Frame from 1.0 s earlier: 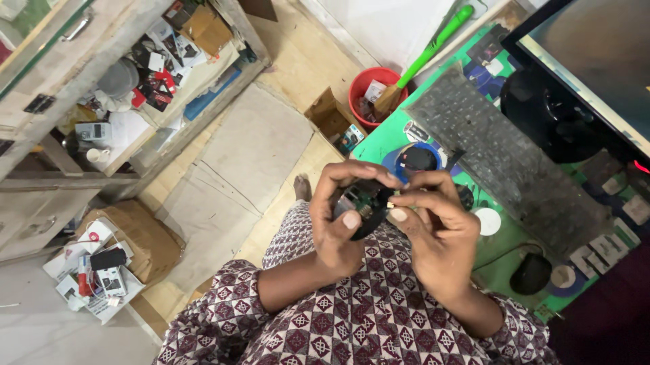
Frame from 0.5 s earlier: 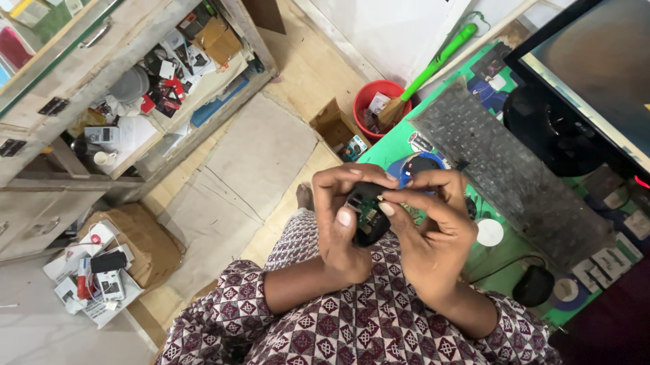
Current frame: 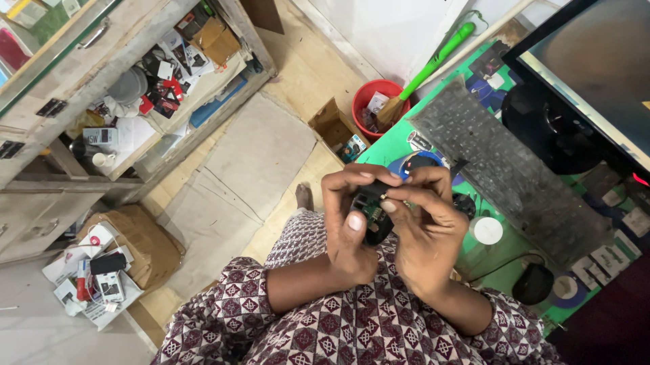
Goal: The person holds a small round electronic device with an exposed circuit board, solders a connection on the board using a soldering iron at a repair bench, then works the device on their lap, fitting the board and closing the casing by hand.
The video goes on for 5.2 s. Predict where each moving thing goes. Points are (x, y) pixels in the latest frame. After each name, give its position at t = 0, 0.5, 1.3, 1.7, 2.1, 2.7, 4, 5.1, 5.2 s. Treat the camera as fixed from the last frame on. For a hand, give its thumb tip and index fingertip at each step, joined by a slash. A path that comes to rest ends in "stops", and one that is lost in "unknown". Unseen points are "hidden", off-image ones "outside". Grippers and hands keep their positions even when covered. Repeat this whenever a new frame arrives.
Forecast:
round black device with circuit board: (371, 212) (371, 217) (368, 216) (369, 205) (367, 207) (374, 202) (349, 192) (387, 183) (389, 184)
tiny white plastic piece: (383, 197) hidden hidden hidden hidden hidden (432, 175) (425, 177) (423, 179)
left hand: (357, 216)/(367, 181) (358, 221)/(366, 186) (358, 217)/(370, 185) (345, 183)/(360, 159) (344, 177)/(362, 157) (352, 173)/(369, 159) (333, 166)/(354, 165) (380, 158)/(396, 156) (383, 159)/(398, 157)
right hand: (382, 204)/(390, 192) (384, 206)/(391, 194) (381, 205)/(387, 195) (388, 196)/(395, 186) (389, 210)/(390, 196) (409, 203)/(406, 193) (433, 180)/(437, 173) (423, 185)/(431, 178) (422, 184)/(429, 178)

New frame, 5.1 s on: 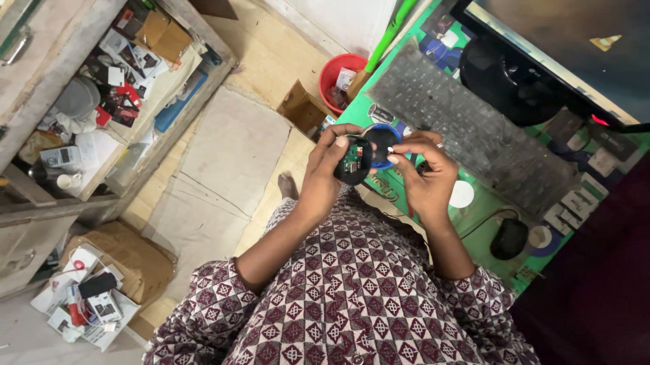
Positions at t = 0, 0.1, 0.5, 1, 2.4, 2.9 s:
round black device with circuit board: (352, 160) (354, 161) (360, 159) (321, 164) (358, 164) (357, 164)
tiny white plastic piece: (390, 149) (388, 150) (378, 155) (389, 149) hidden hidden
left hand: (341, 136)/(358, 131) (343, 136)/(360, 132) (357, 135)/(369, 140) (304, 133)/(330, 147) (358, 136)/(358, 150) (356, 136)/(356, 151)
right hand: (390, 157)/(396, 149) (389, 156)/(394, 149) (382, 159)/(388, 155) (388, 151)/(395, 148) (368, 169)/(372, 165) (367, 173)/(367, 168)

